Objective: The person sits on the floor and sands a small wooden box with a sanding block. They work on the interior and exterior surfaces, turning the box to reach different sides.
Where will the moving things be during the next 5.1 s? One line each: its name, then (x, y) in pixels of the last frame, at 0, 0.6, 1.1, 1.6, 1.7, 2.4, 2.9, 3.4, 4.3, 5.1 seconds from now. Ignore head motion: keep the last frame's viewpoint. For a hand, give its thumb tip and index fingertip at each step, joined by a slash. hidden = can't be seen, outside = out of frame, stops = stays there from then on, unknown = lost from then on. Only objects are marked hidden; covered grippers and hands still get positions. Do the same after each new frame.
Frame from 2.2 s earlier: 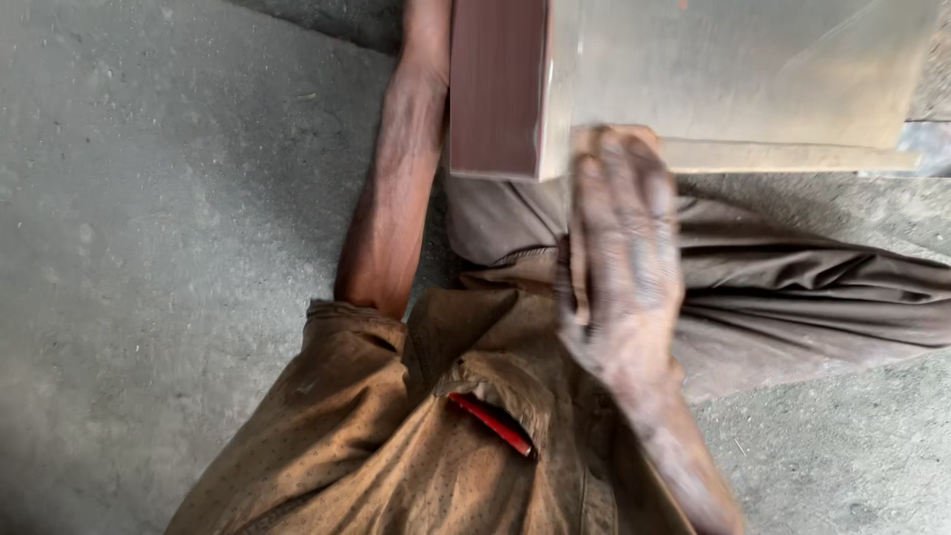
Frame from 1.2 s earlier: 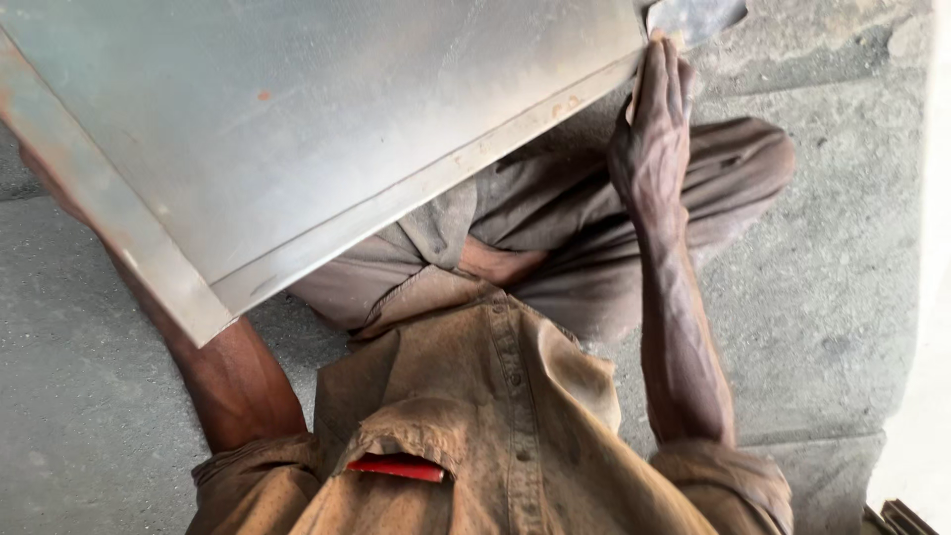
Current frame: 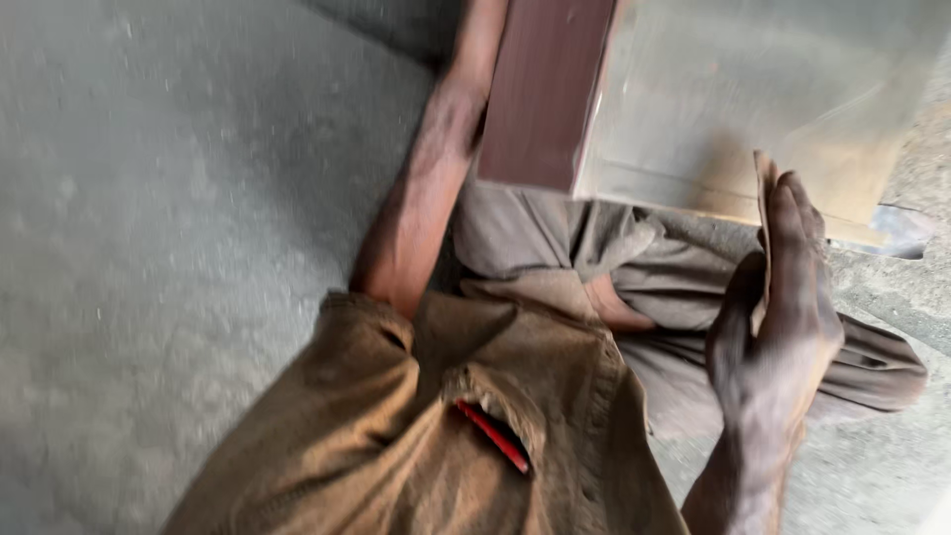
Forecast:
metal drawer-like box with reddish front: (706, 89) (728, 79) (716, 70) (737, 31) (739, 31) (700, 62) (692, 78) (680, 72) (704, 41) (717, 71)
folded brown sandpaper: (765, 223) (587, 212) (591, 166) outside outside outside outside outside outside (616, 201)
left hand: outside outside outside outside outside outside/(552, 3) outside/(545, 6) outside/(545, 8) outside outside
right hand: (743, 260)/(757, 213) (567, 255)/(584, 158) (582, 242)/(582, 144) outside (628, 10)/outside outside outside outside outside (600, 274)/(613, 178)

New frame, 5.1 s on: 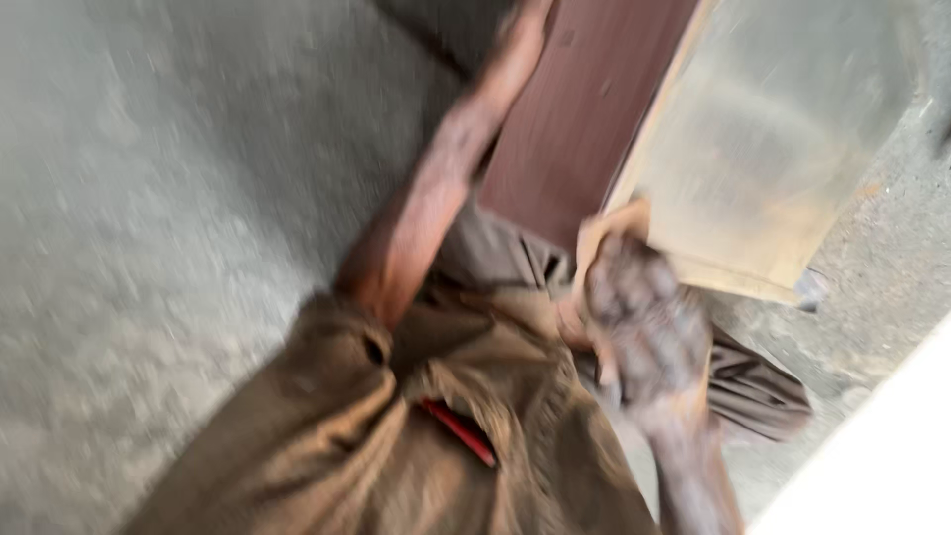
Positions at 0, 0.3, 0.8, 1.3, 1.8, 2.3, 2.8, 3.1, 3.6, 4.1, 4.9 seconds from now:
metal drawer-like box with reddish front: (691, 126) (698, 106) (698, 97) (693, 96) (678, 118) (670, 119) (647, 123) (601, 127) (636, 127) (674, 121) (634, 128)
folded brown sandpaper: (609, 253) (618, 237) outside outside outside (870, 153) (899, 135) (882, 120) (880, 79) outside (874, 122)
left hand: outside outside outside outside (546, 5)/(558, 5) outside/(548, 20) outside outside outside outside outside
right hand: (584, 315)/(610, 231) (614, 299)/(625, 220) (680, 63)/outside outside outside (861, 244)/(898, 162) (875, 164)/(903, 131) (866, 142)/(866, 112) (869, 103)/(873, 80) outside (870, 143)/(877, 109)

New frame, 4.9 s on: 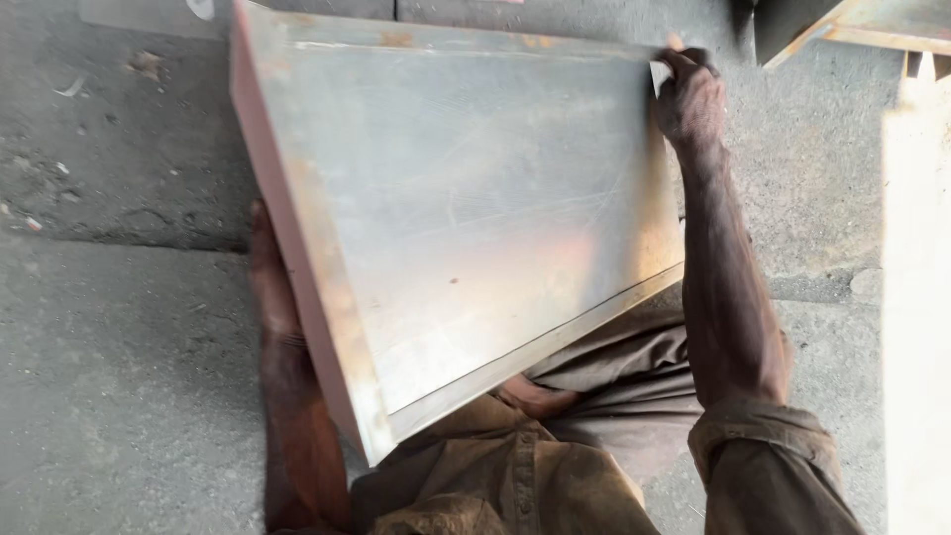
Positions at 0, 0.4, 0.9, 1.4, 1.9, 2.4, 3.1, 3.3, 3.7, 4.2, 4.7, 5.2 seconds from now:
metal drawer-like box with reddish front: (453, 215) (461, 212) (475, 177) (487, 191) (479, 189) (485, 195) (485, 192) (485, 195) (483, 205) (480, 208) (488, 191) (483, 192)
folded brown sandpaper: (670, 56) (657, 52) (464, 35) (415, 109) (412, 90) (615, 83) (654, 111) (442, 107) (609, 115) (530, 146) (408, 115) (380, 138)
left hand: (257, 213)/(281, 200) (258, 216)/(298, 194) (281, 190)/(307, 165) (290, 186)/(312, 166) (286, 185)/(318, 157) (275, 198)/(308, 183) (279, 190)/(309, 174) (268, 189)/(294, 163) (268, 194)/(299, 157) (266, 205)/(311, 165) (285, 180)/(336, 149) (296, 179)/(341, 142)
right hand: (681, 73)/(664, 47) (647, 66)/(635, 45) (460, 44)/(434, 18) (407, 160)/(401, 70) (414, 79)/(381, 57) (614, 80)/(600, 74) (609, 100)/(624, 40) (498, 159)/(489, 94) (555, 144)/(582, 76) (511, 198)/(528, 130) (396, 161)/(379, 101) (371, 210)/(354, 142)

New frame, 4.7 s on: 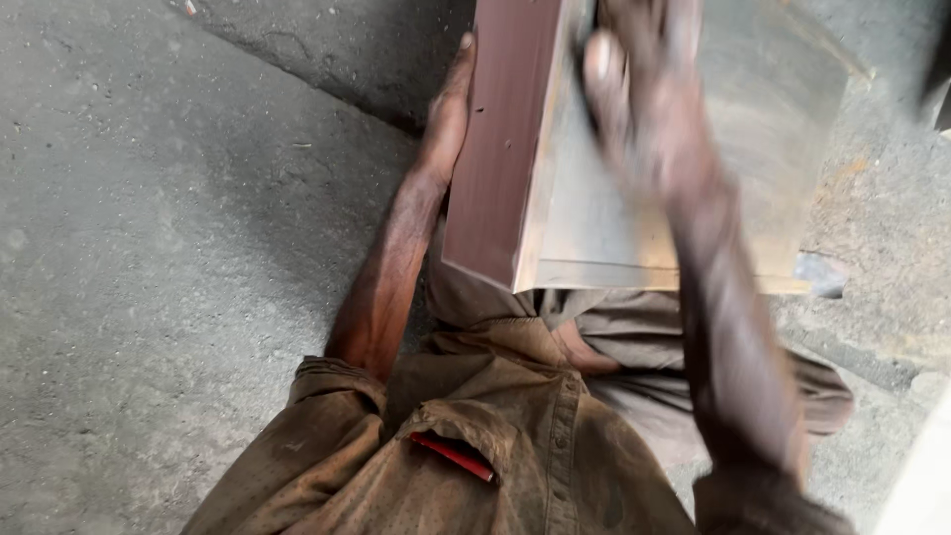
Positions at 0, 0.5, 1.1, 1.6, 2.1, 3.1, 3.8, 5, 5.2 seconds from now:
metal drawer-like box with reddish front: (632, 141) (623, 141) (642, 157) (623, 186) (620, 173) (628, 147) (630, 139) (635, 175) (623, 174)
folded brown sandpaper: (624, 22) (612, 24) (568, 287) (573, 246) (640, 132) (634, 61) outside (679, 273) (767, 282)
left hand: (464, 50)/(502, 49) (467, 55)/(507, 45) (472, 59)/(519, 63) (450, 68)/(495, 63) (448, 54)/(500, 48) (447, 62)/(465, 66) (465, 56)/(499, 46) (465, 62)/(507, 62) (458, 61)/(495, 64)
right hand: (591, 63)/(600, 0) (567, 91)/(576, 23) (535, 327)/(548, 254) (562, 337)/(601, 277) (632, 210)/(657, 149) (610, 100)/(650, 12) outside (671, 323)/(694, 264) (731, 282)/(768, 247)

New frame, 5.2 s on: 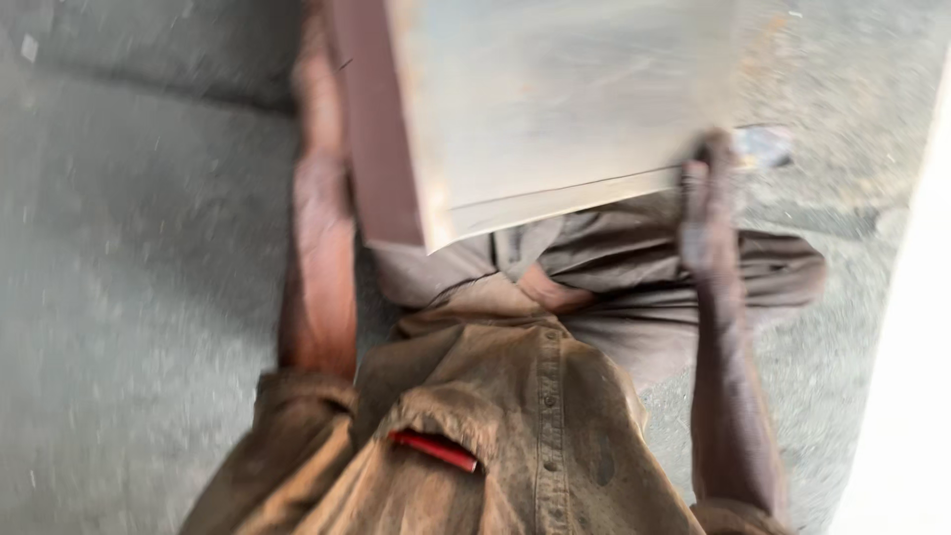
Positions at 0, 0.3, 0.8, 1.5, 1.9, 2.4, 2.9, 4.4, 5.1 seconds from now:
metal drawer-like box with reddish front: (535, 89) (514, 72) (510, 53) (500, 51) outside outside outside outside outside
folded brown sandpaper: (710, 160) (712, 113) (715, 81) (697, 119) (676, 106) (650, 161) outside outside hidden
left hand: (311, 10)/(364, 7) (299, 11)/outside outside outside (432, 28)/outside unknown
right hand: (675, 171)/(704, 124) (670, 118)/(700, 52) (724, 63)/(724, 46) (708, 97)/(697, 100) (686, 92)/(686, 71) (653, 166)/(654, 137) outside (821, 288)/outside unknown

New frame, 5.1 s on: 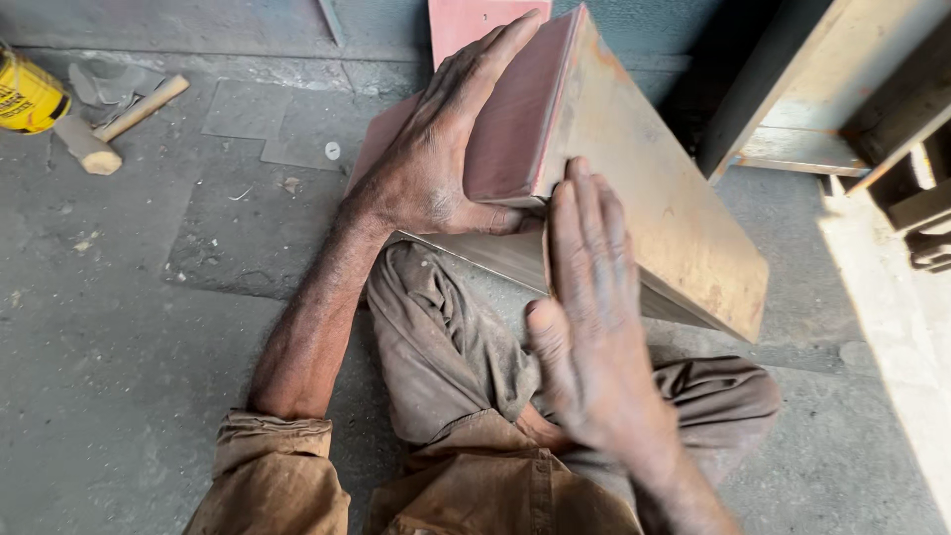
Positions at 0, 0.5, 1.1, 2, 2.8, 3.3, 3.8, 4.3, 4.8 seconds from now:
metal drawer-like box with reddish front: (572, 193) (554, 214) (511, 237) (533, 231) (562, 225) (565, 233) (576, 222) (554, 225) (519, 219)
folded brown sandpaper: (565, 230) (740, 287) (727, 299) (736, 342) (626, 258) (695, 309) (732, 251) (745, 290) (758, 334)
left hand: (531, 217)/(522, 26) (456, 265)/(448, 98) (391, 298)/(383, 157) (391, 299)/(393, 172) (438, 268)/(440, 121) (449, 279)/(454, 139) (480, 265)/(477, 118) (447, 242)/(434, 117) (381, 181)/(385, 98)
right hand: (527, 268)/(564, 126) (740, 255)/(756, 249) (717, 292)/(739, 272) (719, 344)/(738, 314) (600, 335)/(629, 249) (654, 332)/(684, 274) (717, 201)/(734, 182) (737, 250)/(753, 239) (784, 315)/(756, 309)

